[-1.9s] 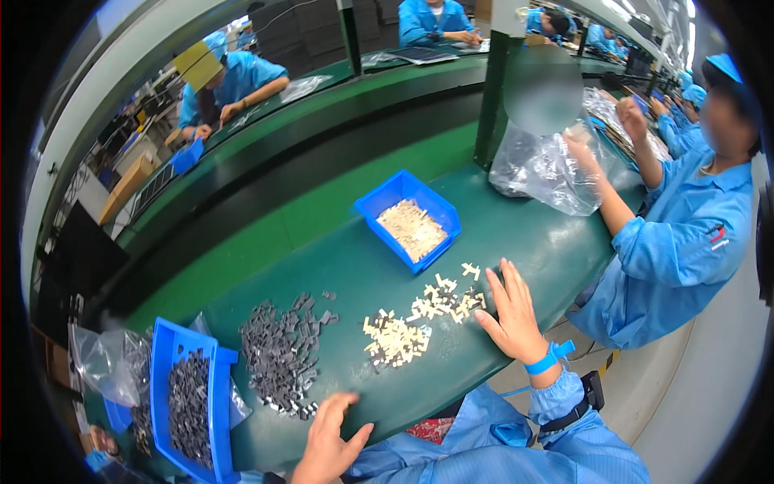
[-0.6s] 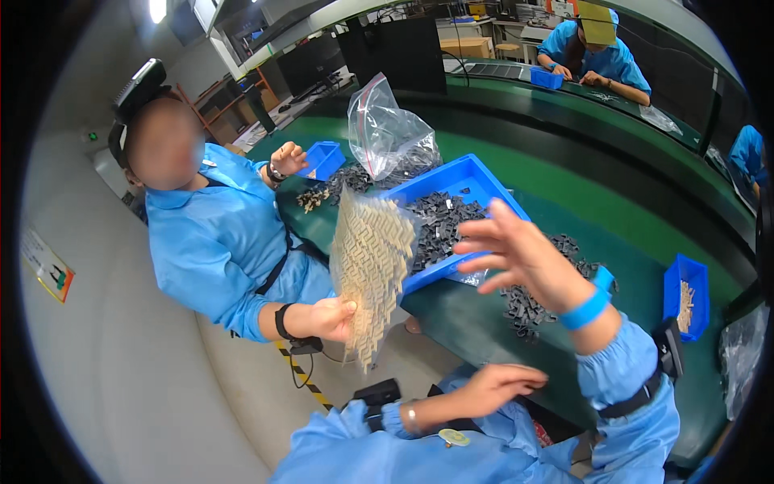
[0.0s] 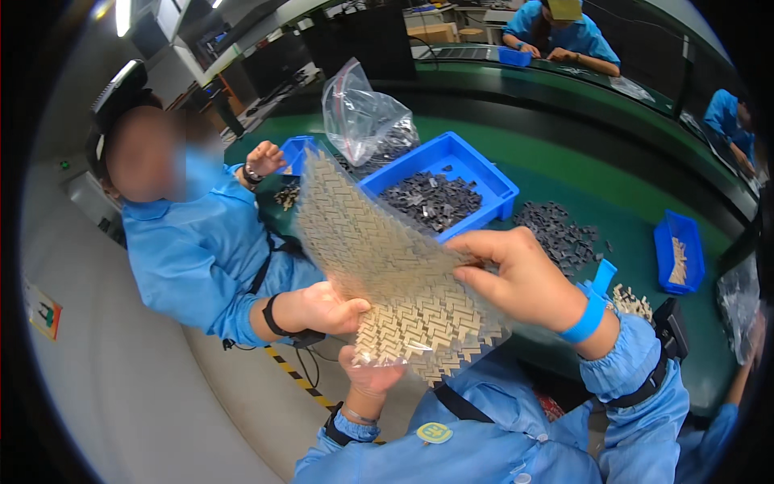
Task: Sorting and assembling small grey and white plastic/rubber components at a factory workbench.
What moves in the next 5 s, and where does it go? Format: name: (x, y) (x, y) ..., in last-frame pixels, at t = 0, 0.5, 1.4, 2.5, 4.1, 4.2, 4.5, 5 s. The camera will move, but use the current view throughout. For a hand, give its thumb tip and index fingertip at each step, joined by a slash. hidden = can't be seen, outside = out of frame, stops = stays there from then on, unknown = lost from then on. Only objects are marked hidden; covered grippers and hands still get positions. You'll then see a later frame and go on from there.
clear sheets of beige adhesive pieces: (393, 276) (512, 284) (596, 349) (583, 301) (715, 333) (721, 330) (731, 365) (682, 435)
left hand: (348, 350)/(384, 312) (417, 299)/(407, 254) (490, 302)/(509, 276) (501, 316)/(515, 282) (587, 281)/(600, 255) (589, 279)/(601, 249) (632, 294)/(632, 258) (658, 405)/(678, 351)
right hand: (467, 271)/(448, 253) (584, 363)/(594, 317) (641, 404)/(636, 371) (640, 322)/(639, 315) (721, 393)/(729, 367) (720, 397)/(730, 371) unknown

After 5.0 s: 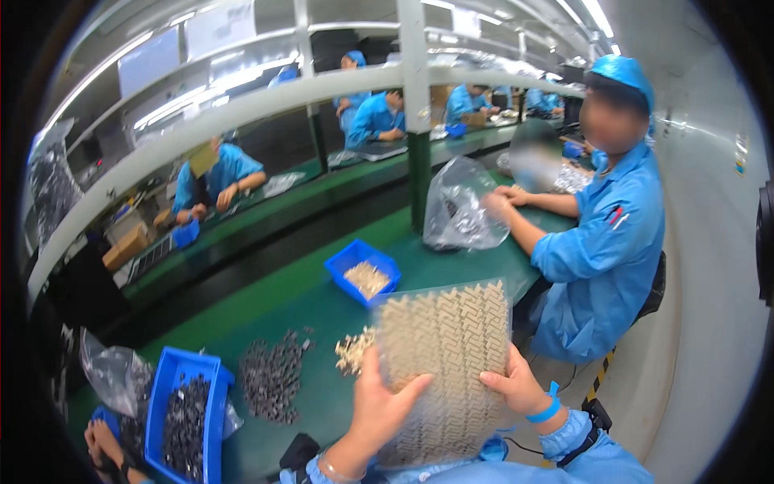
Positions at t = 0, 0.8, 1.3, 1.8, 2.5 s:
clear sheets of beige adhesive pieces: (443, 369) (431, 341) (336, 299) (259, 398) (303, 411)
left hand: (420, 373)/(388, 337) (426, 420)/(419, 379) (344, 412)/(312, 375) (260, 416)/(250, 392) (301, 478)/(294, 449)

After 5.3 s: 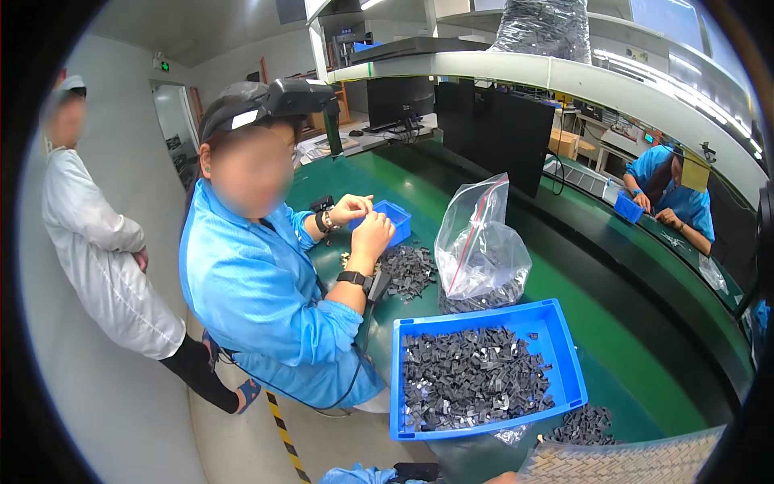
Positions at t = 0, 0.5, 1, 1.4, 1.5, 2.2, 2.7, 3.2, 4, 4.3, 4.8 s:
left hand: outside outside outside/(541, 469) (505, 479)/(527, 454) (484, 472)/(501, 452) (473, 475)/(492, 460) (459, 478)/(480, 462) outside/(536, 460) outside/(586, 475) outside/(585, 473) outside

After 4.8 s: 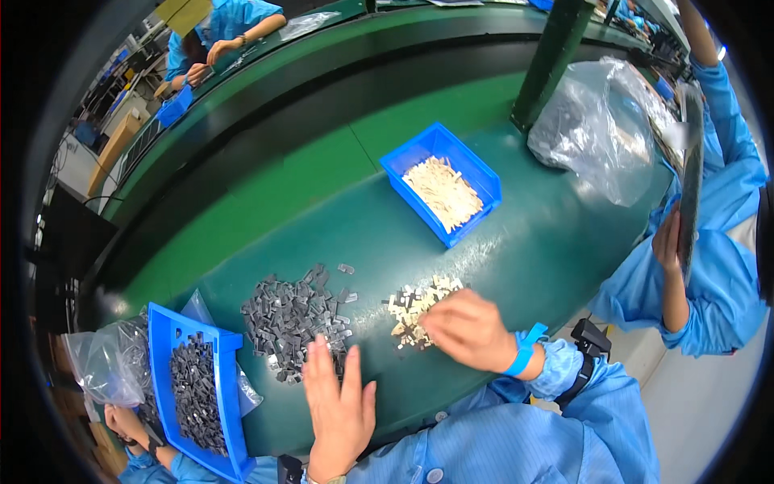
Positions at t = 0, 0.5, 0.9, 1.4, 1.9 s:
small blue bin of beige strips: (441, 185) (441, 185) (437, 191) (426, 213) (405, 232)
pile of small beige and black pieces: (422, 310) (420, 323) (409, 325) stops
left hand: (366, 388)/(352, 351) (411, 358)/(426, 318) (385, 349)/(391, 319) (355, 377)/(354, 351) (362, 372)/(377, 341)
right hand: (433, 328)/(428, 321) (439, 292)/(431, 286) (449, 270)/(446, 258) (410, 286)/(409, 277) (376, 361)/(362, 348)

